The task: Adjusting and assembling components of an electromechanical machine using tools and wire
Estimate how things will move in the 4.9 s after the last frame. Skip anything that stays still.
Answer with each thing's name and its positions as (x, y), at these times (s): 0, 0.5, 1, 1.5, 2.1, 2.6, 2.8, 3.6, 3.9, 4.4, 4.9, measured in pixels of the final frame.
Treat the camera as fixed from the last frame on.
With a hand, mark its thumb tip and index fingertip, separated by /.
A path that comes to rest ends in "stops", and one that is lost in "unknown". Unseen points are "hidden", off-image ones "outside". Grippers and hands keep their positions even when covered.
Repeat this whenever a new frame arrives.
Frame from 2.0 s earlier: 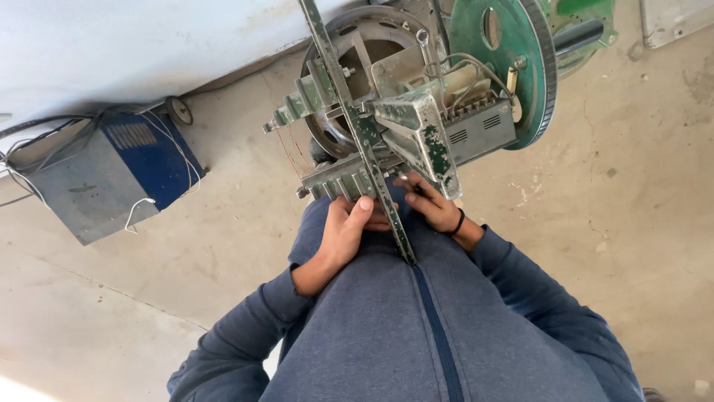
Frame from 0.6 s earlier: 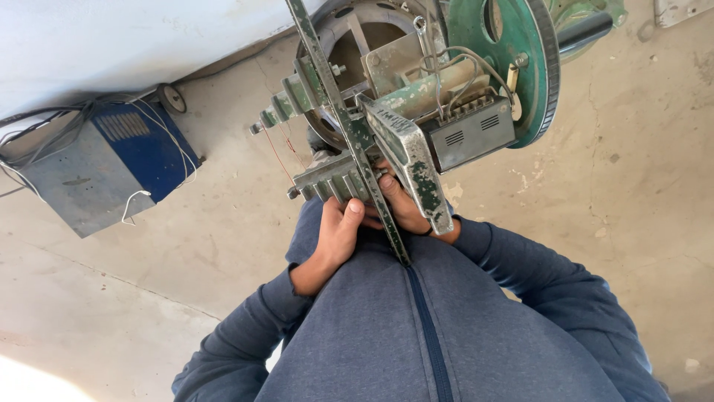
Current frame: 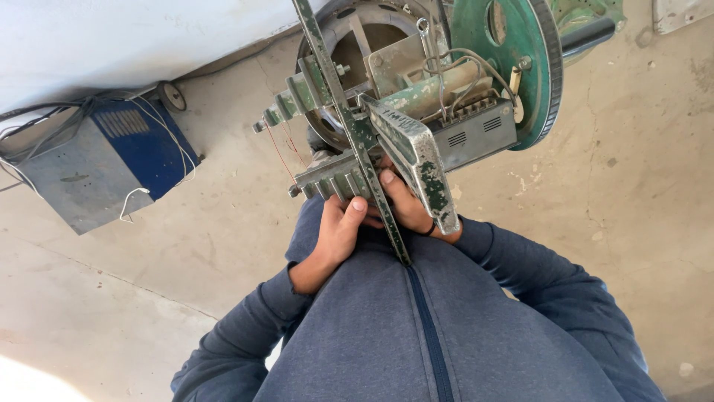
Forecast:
steel combination wrench: hidden hidden (389, 171) (387, 172) (393, 175) (580, 195) (593, 35) outside (298, 0) (350, 88) (364, 54)
green winding head with slotted arms and stepped formers: (357, 134) (355, 131) (358, 131) (359, 129) (352, 126) (345, 125) (345, 125) (339, 125) (346, 125) (348, 130) (356, 125)
left hand: (365, 197)/(380, 201) (367, 198)/(380, 202) (369, 197)/(386, 197) (371, 195)/(387, 197) (373, 193)/(387, 215) (344, 246)/(344, 239) (234, 186)/(244, 183) (190, 59)/(254, 57) (196, 63)/(267, 64) (197, 67)/(269, 67) (218, 104)/(220, 90)
right hand: (385, 167)/(379, 165) (398, 176)/(381, 175) (393, 171)/(386, 170) (380, 163)/(372, 166) (392, 189)/(408, 205) (569, 201)/(556, 198) (600, 25)/(603, 16) outside/(315, 6) (290, 21)/(306, 29) (328, 95)/(346, 78) (367, 68)/(362, 53)

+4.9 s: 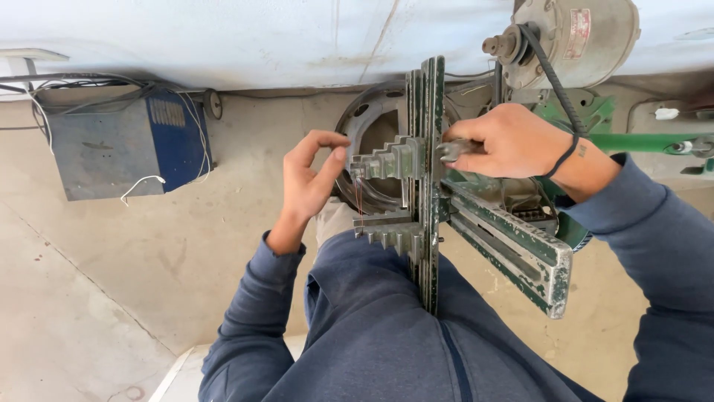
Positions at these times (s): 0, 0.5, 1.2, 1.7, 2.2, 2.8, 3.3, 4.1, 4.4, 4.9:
steel combination wrench: (455, 151) (453, 171) (455, 168) (449, 158) (495, 122) (463, 167) (456, 186) (447, 124) (480, 158) (500, 334)
left hand: (341, 150)/(346, 140) (352, 178)/(353, 170) (351, 177)/(354, 169) (351, 177)/(352, 169) (351, 177)/(354, 166) (394, 171)/(392, 140) (405, 174)/(400, 142) (404, 174)/(401, 144) (395, 186)/(393, 150) (412, 297)/(413, 300)
right hand: (455, 161)/(453, 149) (457, 155)/(478, 156) (450, 158)/(481, 154) (445, 157)/(458, 157) (487, 112)/(464, 120) (447, 171)/(453, 168) (445, 198)/(442, 188) (432, 133)/(438, 137) (468, 163)/(467, 155) (478, 342)/(474, 324)

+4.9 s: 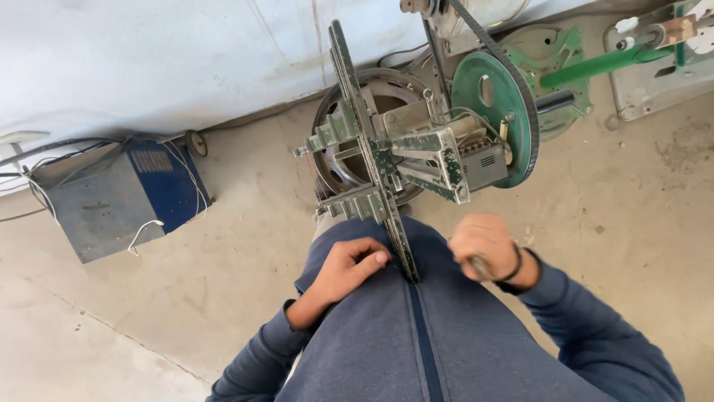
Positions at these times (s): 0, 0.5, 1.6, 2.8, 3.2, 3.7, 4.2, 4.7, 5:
steel combination wrench: (477, 264) (398, 199) (410, 204) (449, 258) (458, 224) (414, 172) (413, 158) (409, 171) (405, 180)
green winding head with slotted arms and stepped formers: (375, 162) (375, 162) (375, 160) (386, 151) (383, 167) (389, 169) (385, 170) (379, 174) (378, 176)
left hand: (386, 251)/(391, 256) (413, 268)/(396, 243) (417, 266)/(401, 237) (289, 162)/(287, 137) (287, 169)/(284, 137) (292, 170)/(289, 136) (291, 168)/(289, 134) (291, 171)/(292, 133) (286, 180)/(283, 140)
right hand: (457, 276)/(454, 262) (402, 202)/(403, 213) (410, 210)/(407, 217) (431, 259)/(426, 242) (449, 217)/(432, 219) (418, 179)/(416, 195) (410, 160)/(411, 144) (402, 162)/(397, 149) (416, 172)/(399, 183)

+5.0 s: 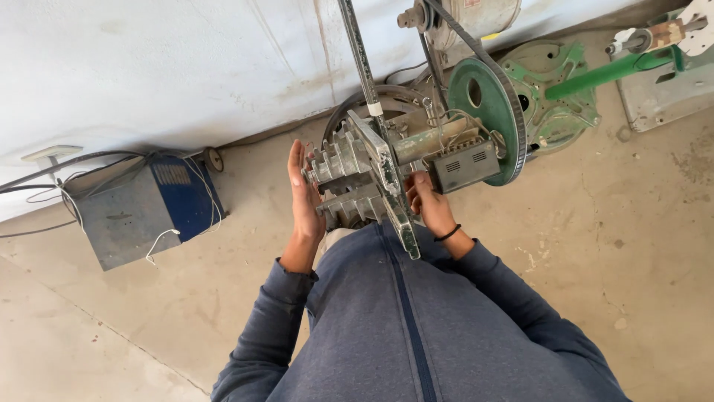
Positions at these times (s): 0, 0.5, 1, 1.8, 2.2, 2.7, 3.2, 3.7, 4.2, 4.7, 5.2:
steel ring wrench: (430, 112) (430, 112) (430, 112) (430, 112) (430, 112) (430, 112) (430, 112) (430, 112) (430, 112) (445, 161) (461, 215)
left hand: (295, 178)/(294, 144) (303, 185)/(289, 146) (307, 187)/(293, 147) (310, 193)/(296, 154) (311, 191)/(297, 154) (310, 187)/(300, 151) (310, 184)/(302, 150) (312, 183)/(297, 150) (318, 183)/(303, 148) (305, 192)/(314, 190) (312, 181)/(303, 150)
right hand: (420, 176)/(405, 188) (409, 174)/(406, 178) (412, 175)/(410, 174) (414, 179)/(412, 178) (414, 182)/(410, 178) (410, 177)/(410, 183) (408, 178)/(406, 182) (414, 184)/(425, 197) (481, 186)/(460, 177) (463, 147)/(458, 139) (463, 225)/(453, 220)

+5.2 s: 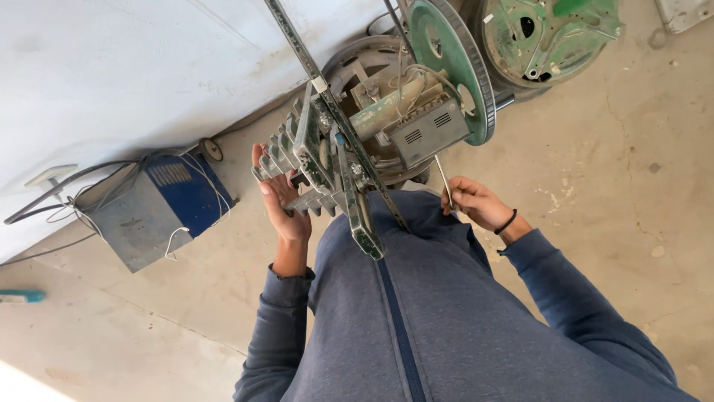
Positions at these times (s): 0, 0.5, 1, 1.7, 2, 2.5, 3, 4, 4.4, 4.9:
steel ring wrench: (444, 182) (400, 166) (383, 169) (387, 195) (389, 196) (396, 179) (402, 164) hidden hidden hidden
green winding head with slotted arms and stepped formers: (330, 162) (338, 157) (335, 156) (352, 155) (366, 151) (383, 139) (352, 143) (342, 141) (333, 130) (343, 132)
left hand: (262, 181)/(252, 145) (263, 186)/(253, 151) (264, 186)/(257, 154) (326, 201)/(316, 185) (412, 224)/(409, 196) (402, 192)/(392, 194) (383, 204)/(382, 200) (388, 213)/(377, 200) (379, 223)/(399, 214) (420, 243)/(404, 191)
right hand: (452, 190)/(442, 184) (414, 165)/(404, 179) (392, 167)/(383, 179) (390, 222)/(410, 206) (392, 205)/(405, 197) (409, 181)/(417, 186) (396, 166)/(394, 167) (461, 130)/(460, 139) (430, 115)/(432, 125) (431, 151)/(435, 160)

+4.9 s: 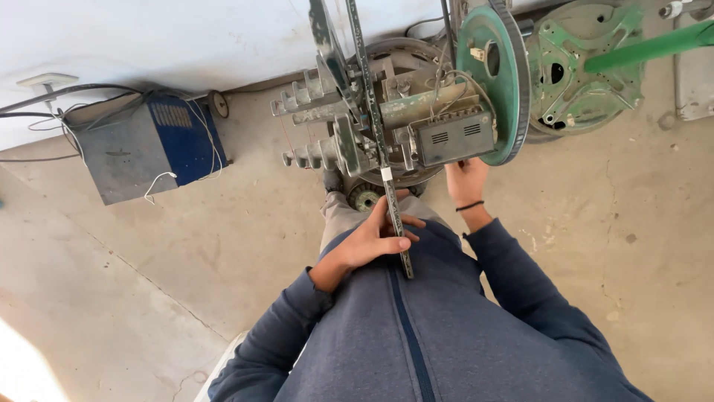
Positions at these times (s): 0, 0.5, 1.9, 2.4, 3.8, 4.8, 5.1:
green winding head with slotted arms and stepped formers: (364, 117) (373, 133) (376, 130) (371, 135) (366, 135) (372, 133) (376, 132)
left hand: (408, 245)/(406, 192) (404, 234)/(404, 200) (402, 228)/(404, 198) (400, 233)/(405, 198) (357, 179)/(357, 192) (378, 185)/(377, 188) (374, 180)/(373, 187)
right hand: (439, 162)/(440, 172) (389, 179)/(391, 164) (397, 168)/(395, 171) (395, 174)/(394, 166) (393, 166)/(391, 165) (391, 191)/(396, 187) (382, 180)/(387, 186)

